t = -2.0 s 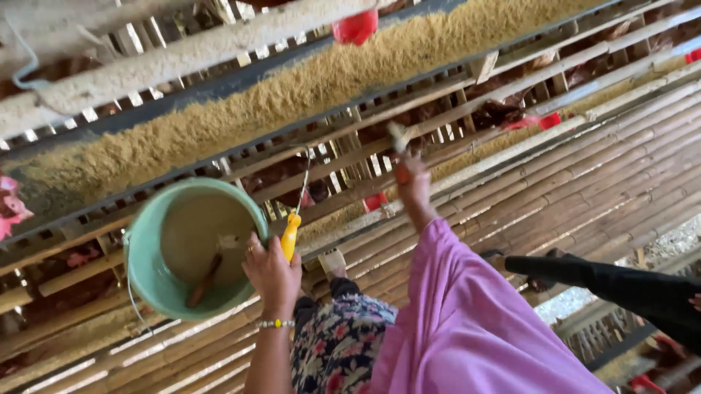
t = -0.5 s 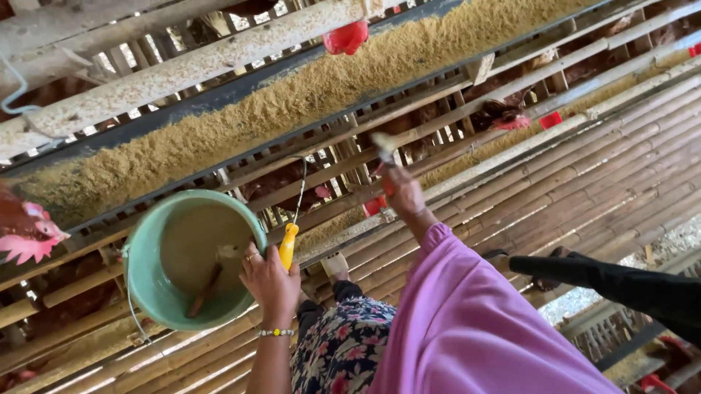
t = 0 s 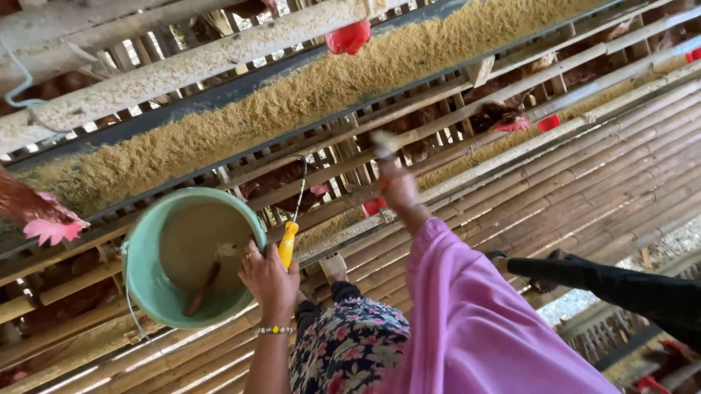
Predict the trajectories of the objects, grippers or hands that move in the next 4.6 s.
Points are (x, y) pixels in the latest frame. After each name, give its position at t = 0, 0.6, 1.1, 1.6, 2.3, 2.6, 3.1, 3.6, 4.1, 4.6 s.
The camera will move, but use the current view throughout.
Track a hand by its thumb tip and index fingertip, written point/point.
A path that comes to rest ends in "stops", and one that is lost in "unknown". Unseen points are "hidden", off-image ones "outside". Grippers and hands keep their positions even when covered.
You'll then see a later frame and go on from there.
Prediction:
yellow-handled paint roller frame: (291, 227) (292, 227) (292, 227) (289, 229) (262, 235) (261, 248) (255, 250) (258, 253) (255, 247) (252, 250)
orange-handled paintbrush: (386, 160) (362, 171) (318, 202) (339, 186) (285, 234) (366, 200) (367, 204) (372, 216) (357, 217) (325, 236)
left hand: (291, 264)/(275, 253) (293, 262)/(276, 251) (293, 265)/(276, 253) (291, 266)/(275, 253) (275, 269)/(257, 251) (274, 281)/(256, 265) (276, 281)/(258, 269) (274, 285)/(258, 271) stops
right hand: (389, 175)/(388, 176) (357, 186)/(351, 179) (325, 226)/(322, 223) (339, 206)/(332, 206) (285, 243)/(280, 237) (360, 224)/(357, 220) (361, 225)/(357, 220) (364, 216)/(366, 212) (355, 219)/(357, 218) (320, 236)/(318, 238)

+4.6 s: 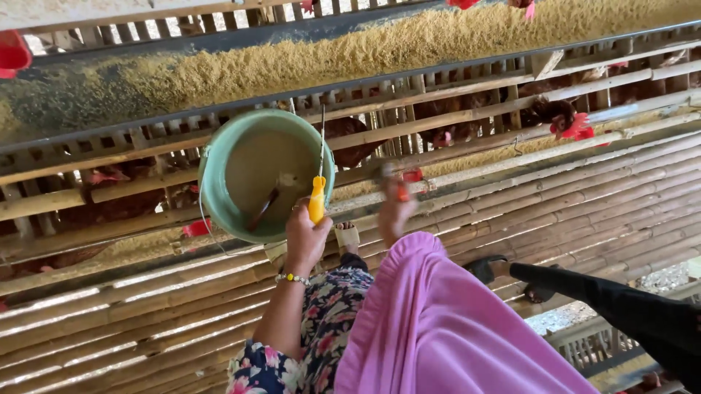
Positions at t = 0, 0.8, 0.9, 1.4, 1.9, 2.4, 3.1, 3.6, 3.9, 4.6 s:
green plastic bucket: (267, 175) (271, 174) (271, 175) (276, 177) (231, 187) (208, 192) (194, 195) (182, 192) (163, 199) (164, 197)
yellow-handled paint roller frame: (320, 182) (273, 191) (266, 193) (253, 194) (203, 204) (184, 212) (218, 219) (218, 219) (198, 225) (192, 216)
orange-handled paintbrush: (393, 181) (397, 169) (374, 181) (350, 199) (350, 184) (316, 201) (317, 171) (319, 164) (289, 176) (274, 175)
left hand: (330, 217)/(317, 202) (274, 221)/(255, 219) (265, 222)/(247, 216) (251, 231)/(233, 214) (201, 243)/(183, 227) (178, 251)/(162, 234) (238, 247)/(204, 245) (232, 247)/(196, 245) (218, 255)/(181, 256) (219, 250)/(182, 249)
right hand: (388, 181)/(386, 181) (390, 181)/(388, 183) (372, 189)/(370, 190) (337, 202)/(337, 198) (329, 201)/(328, 196) (323, 204)/(321, 199) (311, 173)/(315, 172) (315, 172)/(316, 168) (282, 184)/(279, 177) (274, 184)/(271, 180)

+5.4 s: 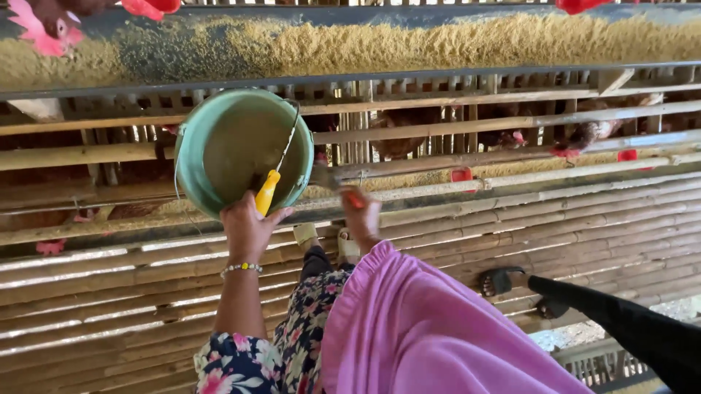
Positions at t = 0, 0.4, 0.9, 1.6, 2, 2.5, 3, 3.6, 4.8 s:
yellow-handled paint roller frame: (274, 176) (272, 173) (321, 211) (338, 217) (347, 220) (337, 219) (364, 231) (325, 238) (326, 215)
orange-handled paintbrush: (338, 187) (388, 182) (423, 188) (448, 209) (440, 211) (444, 212) (425, 207) (410, 191) (393, 185)
left hand: (292, 214)/(261, 204) (289, 212)/(260, 204) (324, 230)/(298, 223) (340, 231)/(329, 232) (344, 234)/(332, 232) (338, 234)/(325, 233) (357, 240)/(345, 237) (332, 255)/(328, 262) (330, 233)/(319, 238)
right hand: (339, 195)/(339, 193) (388, 189)/(388, 191) (425, 194)/(425, 192) (455, 216)/(455, 212) (444, 215)/(443, 212) (447, 217)/(446, 214) (430, 214)/(429, 208) (399, 207)/(390, 195) (398, 182)/(400, 180)

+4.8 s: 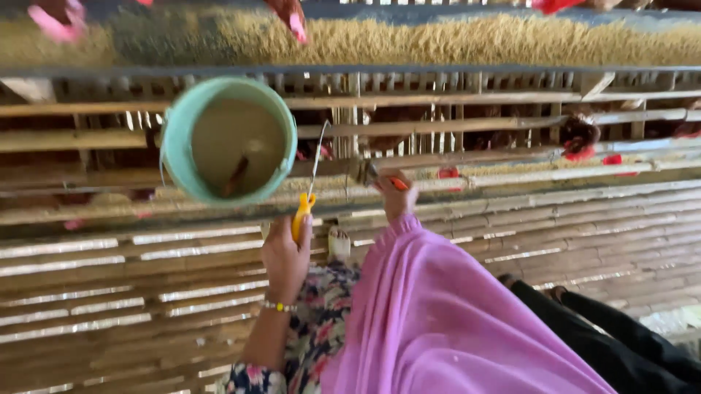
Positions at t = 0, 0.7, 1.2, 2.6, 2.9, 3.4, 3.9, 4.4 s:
yellow-handled paint roller frame: (307, 200) (254, 191) (252, 190) (209, 201) (206, 199) (191, 205) (206, 212) (207, 210)
orange-handled paintbrush: (377, 176) (361, 175) (342, 182) (258, 151) (257, 150) (255, 158) (257, 160) (242, 144)
left hand: (310, 217)/(299, 223) (257, 202)/(250, 208) (254, 201)/(248, 206) (207, 215)/(206, 223) (205, 217)/(205, 223) (189, 225)/(189, 232) (202, 227)/(206, 237) (205, 225)/(207, 236)
right hand: (382, 174)/(384, 172) (357, 180)/(356, 180) (338, 189)/(338, 186) (262, 159)/(254, 149) (264, 165)/(256, 159) (257, 159)/(258, 153) (262, 172)/(256, 166) (254, 161)/(249, 154)

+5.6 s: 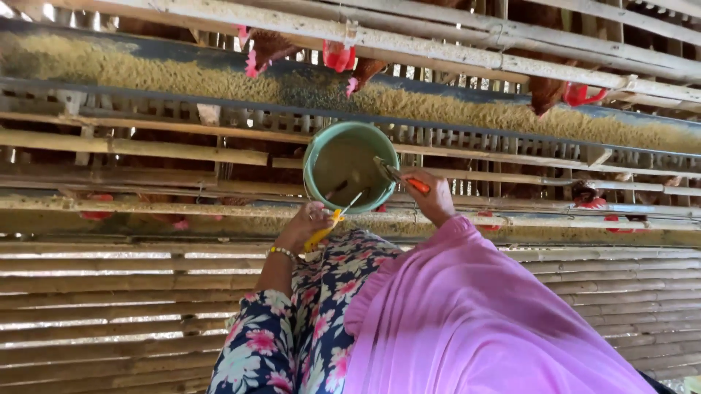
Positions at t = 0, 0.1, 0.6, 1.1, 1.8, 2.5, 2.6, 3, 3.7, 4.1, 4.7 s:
green plastic bucket: (350, 167) (350, 165) (350, 167) (323, 163) (308, 165) (312, 160) (312, 160) (312, 160) (309, 165) stops
yellow-handled paint roller frame: (336, 218) (337, 213) (339, 216) (310, 213) (293, 219) (313, 228) (314, 229) (337, 226) (332, 196) (318, 192) (318, 191)
orange-handled paintbrush: (399, 176) (395, 175) (398, 178) (373, 177) (398, 192) (362, 194) (382, 197) (378, 197) (373, 199) (397, 195) (377, 169)
left hand: (334, 220)/(322, 208) (332, 221)/(321, 207) (333, 220)/(320, 198) (304, 219)/(295, 197) (287, 226)/(272, 207) (309, 240)/(307, 238) (312, 240)/(309, 239) (335, 240)/(331, 237) (338, 213)/(324, 198) (331, 207)/(315, 200) (333, 206)/(316, 201)
right hand: (402, 185)/(398, 180) (403, 187)/(399, 181) (400, 185)/(401, 183) (381, 191)/(375, 184) (399, 193)/(398, 189) (359, 197)/(360, 194) (379, 202)/(381, 197) (383, 206)/(381, 200) (360, 200)/(361, 198) (392, 198)/(393, 192) (377, 173)/(381, 166)

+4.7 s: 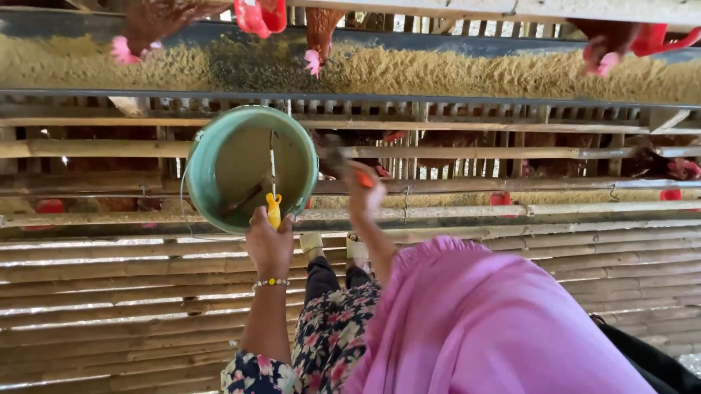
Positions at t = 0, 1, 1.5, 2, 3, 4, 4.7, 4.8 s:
yellow-handled paint roller frame: (273, 199) (273, 203) (275, 204) (274, 200) (272, 199) (344, 189) (356, 193) (354, 199)
orange-handled paintbrush: (347, 166) (394, 152) (363, 152) (352, 146) (356, 147) (417, 197) stops
left hand: (292, 218)/(270, 212) (291, 218)/(269, 212) (291, 220)/(269, 213) (294, 219)/(272, 213) (292, 220)/(271, 215) (357, 201)/(349, 197) (361, 197)/(362, 202) (364, 204)/(362, 211)
right hand: (348, 170)/(352, 163) (386, 165)/(388, 160) (365, 159)/(367, 156) (348, 161)/(349, 158) (357, 163)/(356, 158) (424, 206)/(425, 204) (426, 206)/(427, 205) (420, 197)/(420, 196)

